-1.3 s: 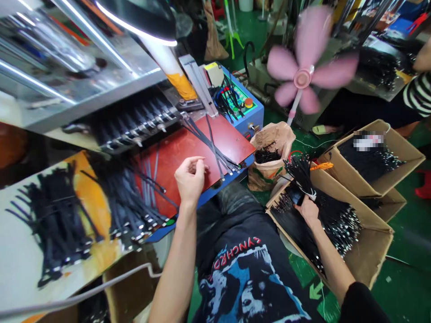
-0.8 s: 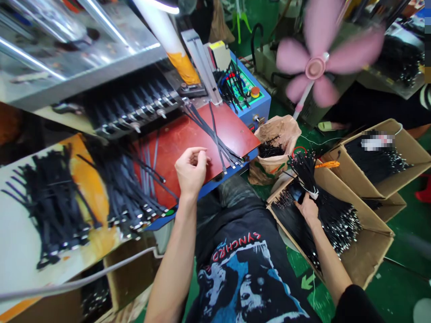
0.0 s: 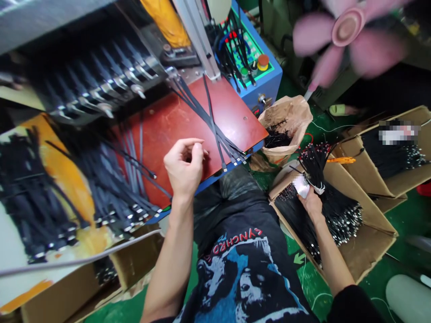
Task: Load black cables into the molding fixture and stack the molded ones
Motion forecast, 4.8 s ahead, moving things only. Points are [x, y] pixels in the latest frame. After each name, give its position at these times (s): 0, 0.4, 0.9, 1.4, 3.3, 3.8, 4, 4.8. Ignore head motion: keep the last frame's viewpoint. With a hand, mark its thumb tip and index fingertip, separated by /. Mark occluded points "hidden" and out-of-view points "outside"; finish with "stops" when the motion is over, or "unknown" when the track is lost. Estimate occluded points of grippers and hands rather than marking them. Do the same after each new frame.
bunch of black molded cables: [96, 72] [96, 72] [96, 72] [96, 72] [150, 244] outside outside hidden
left hand: [199, 144]/[203, 142] [201, 147]/[207, 145] [196, 151]/[206, 147] [210, 152]/[216, 146] [137, 317]/[203, 276] outside outside [101, 223]/[146, 210]
right hand: [299, 194]/[310, 187] [291, 186]/[292, 181] [191, 122]/[198, 117] [97, 57]/[88, 44] unknown

